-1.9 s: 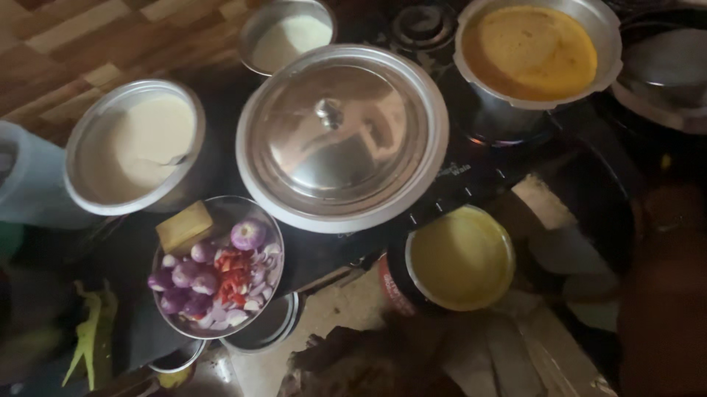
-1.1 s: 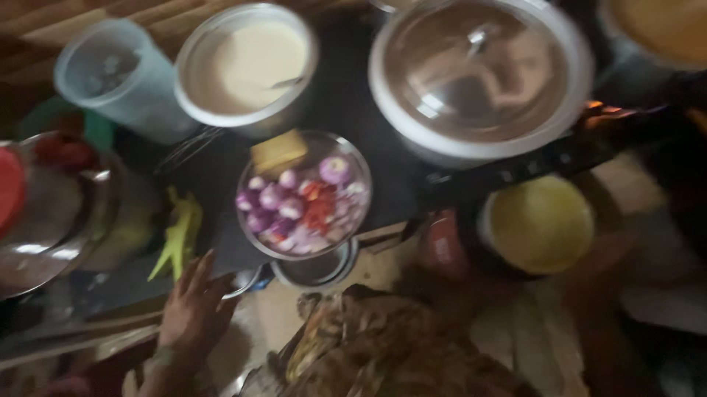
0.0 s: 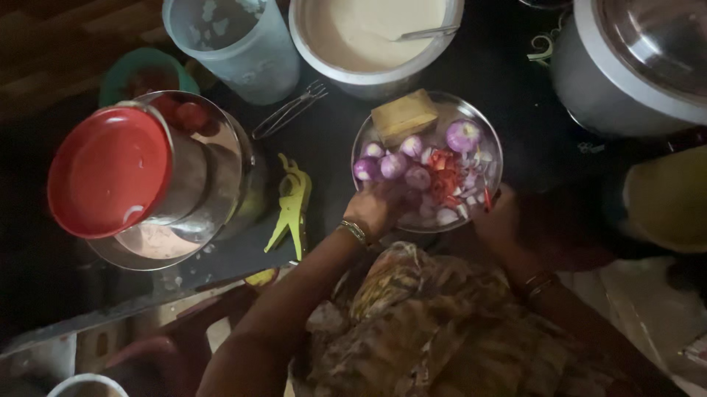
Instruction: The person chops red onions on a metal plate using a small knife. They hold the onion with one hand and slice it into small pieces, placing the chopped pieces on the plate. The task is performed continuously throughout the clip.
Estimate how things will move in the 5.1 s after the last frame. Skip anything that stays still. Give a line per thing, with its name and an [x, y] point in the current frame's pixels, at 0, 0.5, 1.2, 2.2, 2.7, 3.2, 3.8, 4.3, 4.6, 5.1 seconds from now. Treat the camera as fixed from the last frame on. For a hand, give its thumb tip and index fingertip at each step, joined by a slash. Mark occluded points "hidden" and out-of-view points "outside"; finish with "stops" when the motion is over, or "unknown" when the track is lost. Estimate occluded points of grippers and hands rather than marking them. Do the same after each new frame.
small red-handled knife: [487, 196] hidden hidden [437, 165] [436, 172] [436, 179] [433, 169] [426, 171] [433, 178] [436, 174]
round metal plate of onions: [426, 162] [439, 180] stops
small peeled red onion: [411, 147] [423, 169] [406, 129] [421, 156] [426, 159] [427, 158] [424, 159] [421, 153] [423, 151] [426, 149]
left hand: [402, 211]/[403, 193] [435, 207]/[434, 181] [433, 147]/[393, 122] [424, 152]/[420, 144] [422, 155]/[420, 150] [421, 158]/[417, 151] [418, 157]/[415, 151] [412, 153]/[412, 147] [415, 154]/[414, 148] [419, 151]/[412, 146]
right hand: [471, 203]/[489, 185] [481, 221]/[499, 195] [488, 207]/[492, 204] [440, 179]/[446, 181] [441, 190]/[445, 191] [441, 201]/[445, 193] [432, 195]/[435, 195] [427, 192]/[429, 187] [432, 202]/[442, 199] [438, 201]/[448, 194]

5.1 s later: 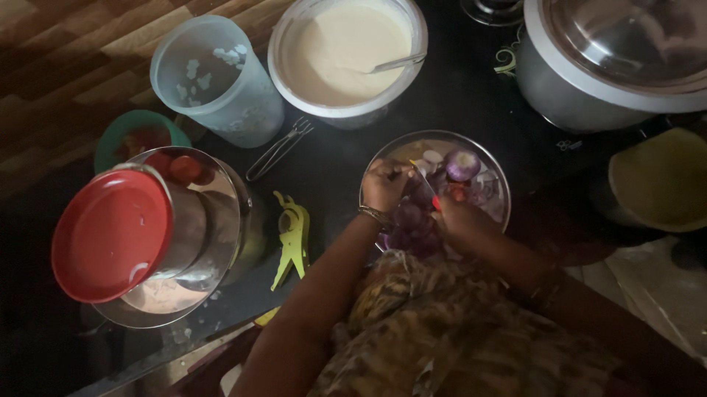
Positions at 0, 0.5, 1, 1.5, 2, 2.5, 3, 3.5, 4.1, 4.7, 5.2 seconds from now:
small red-handled knife: [431, 192] [433, 188] [433, 182] [434, 191] [428, 190] [423, 189] [422, 187] [457, 196] [472, 199] [457, 193] [428, 179]
left hand: [410, 172]/[403, 168] [409, 174]/[411, 168] [411, 174]/[410, 168] [408, 174]/[407, 169] [409, 173]/[405, 169] [405, 172]/[405, 169] [405, 174]/[403, 171] [438, 198]/[442, 186] [438, 216]/[445, 190] [421, 178]/[406, 153] [407, 178]/[395, 163]
right hand: [437, 218]/[445, 209] [433, 204]/[441, 198] [439, 204]/[445, 202] [439, 211]/[446, 206] [438, 215]/[442, 211] [432, 210]/[434, 201] [428, 214]/[430, 200] [457, 215]/[457, 213] [472, 218]/[476, 223] [460, 214]/[468, 215] [433, 201]/[445, 195]

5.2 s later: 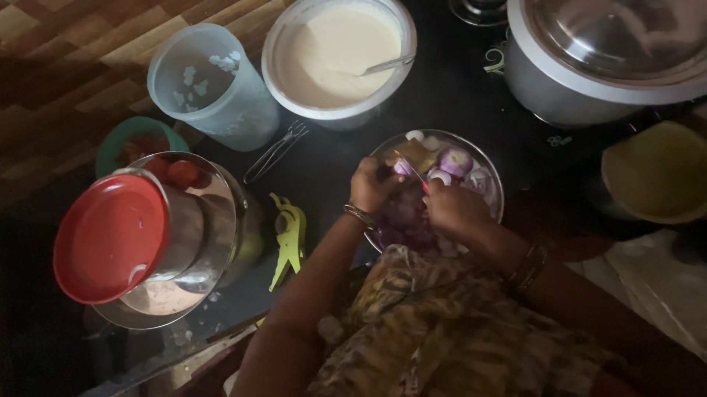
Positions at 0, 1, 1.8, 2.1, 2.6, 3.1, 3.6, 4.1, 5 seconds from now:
peeled red onion: [402, 167] [412, 170] [409, 179] [412, 178] [407, 176] [409, 174] [409, 171] [408, 171] [405, 177]
left hand: [400, 178]/[388, 164] [414, 172]/[421, 156] [413, 176]/[419, 168] [419, 180]/[431, 165] [405, 170]/[412, 153] [401, 169]/[400, 162] [401, 165]/[401, 161] [399, 167]/[400, 161] [397, 167]/[395, 162]
right hand: [425, 201]/[437, 194] [440, 200]/[443, 192] [423, 204]/[422, 192] [426, 210]/[420, 193] [424, 202]/[423, 193] [430, 201]/[438, 193] [424, 196]/[428, 193] [427, 202]/[431, 195] [423, 200]/[423, 194]

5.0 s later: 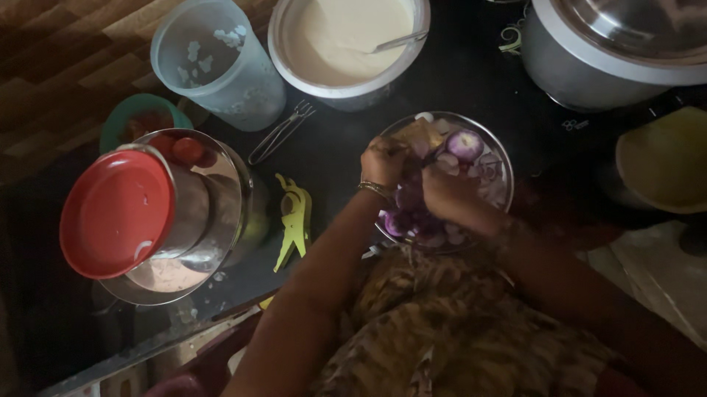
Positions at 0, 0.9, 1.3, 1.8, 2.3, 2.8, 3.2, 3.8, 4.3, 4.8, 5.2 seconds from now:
small red-handled knife: [429, 159] [423, 168] [429, 174] [429, 170] [439, 169] [486, 163] [488, 165] [452, 167] [424, 161] stops
peeled red onion: [412, 161] [411, 161] [414, 162] [423, 151] [430, 145] hidden hidden hidden hidden hidden hidden
left hand: [404, 151]/[402, 145] [407, 151]/[402, 147] [407, 152]/[406, 148] [408, 156]/[406, 152] [415, 152]/[411, 137] [429, 181]/[427, 177] [433, 184]/[439, 167] [411, 155]/[408, 146] stops
right hand: [430, 185]/[429, 178] [426, 193]/[438, 185] [435, 196]/[441, 189] [437, 193]/[446, 187] [438, 188]/[446, 184] [484, 187]/[494, 180] [489, 187]/[496, 185] [456, 189]/[464, 193] [431, 184]/[432, 179] [433, 190]/[437, 184] [431, 184]/[433, 179]

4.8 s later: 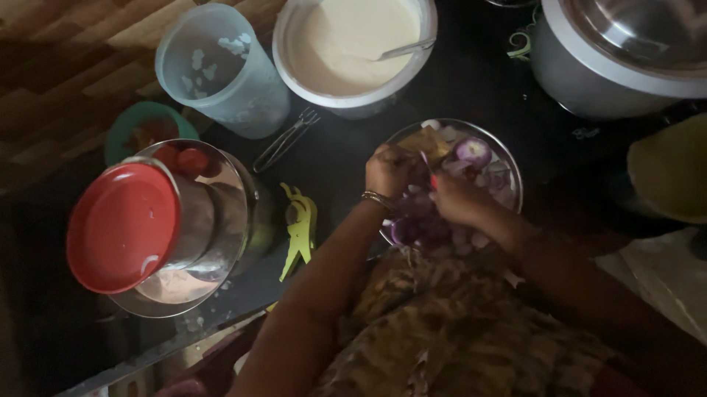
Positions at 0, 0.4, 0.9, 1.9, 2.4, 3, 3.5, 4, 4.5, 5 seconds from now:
small red-handled knife: [430, 172] [427, 170] [425, 173] [429, 172] [481, 180] [465, 173] [441, 168] [435, 167] stops
peeled red onion: hidden hidden hidden hidden [425, 184] [421, 169] [421, 155] [424, 154] [427, 148] [419, 164]
left hand: [412, 160]/[410, 155] [411, 159]/[409, 154] [409, 159]/[409, 154] [412, 158]/[412, 154] [434, 192]/[444, 182] [426, 192]/[406, 152] [426, 163]/[412, 145] [429, 166]/[415, 143] [429, 163]/[424, 148] [418, 159]/[416, 148]
right hand: [435, 196]/[439, 190] [432, 191]/[435, 185] [429, 188]/[433, 178] [430, 191]/[434, 189] [482, 202]/[482, 205] [472, 197]/[482, 196] [448, 191]/[457, 187] [437, 189]/[445, 179] [432, 192]/[435, 174] [435, 194]/[443, 188]

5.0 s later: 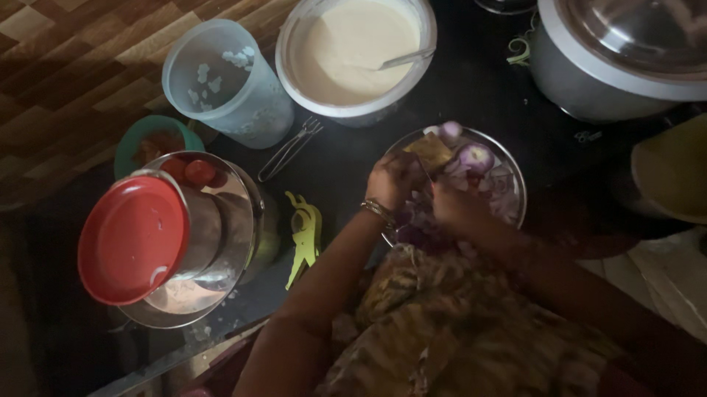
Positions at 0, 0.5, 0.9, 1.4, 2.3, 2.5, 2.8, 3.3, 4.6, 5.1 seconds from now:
small red-handled knife: [428, 176] [433, 184] [432, 176] [427, 171] [436, 181] [438, 185] [429, 180] [433, 180] [439, 185] [440, 192]
right hand: [434, 201]/[441, 195] [438, 208]/[447, 202] [431, 197]/[439, 191] [437, 200]/[435, 184] [439, 203]/[448, 191] [445, 211]/[455, 197] [427, 200]/[431, 189] [441, 194]/[448, 188] [444, 208]/[453, 194] [443, 211]/[442, 209]

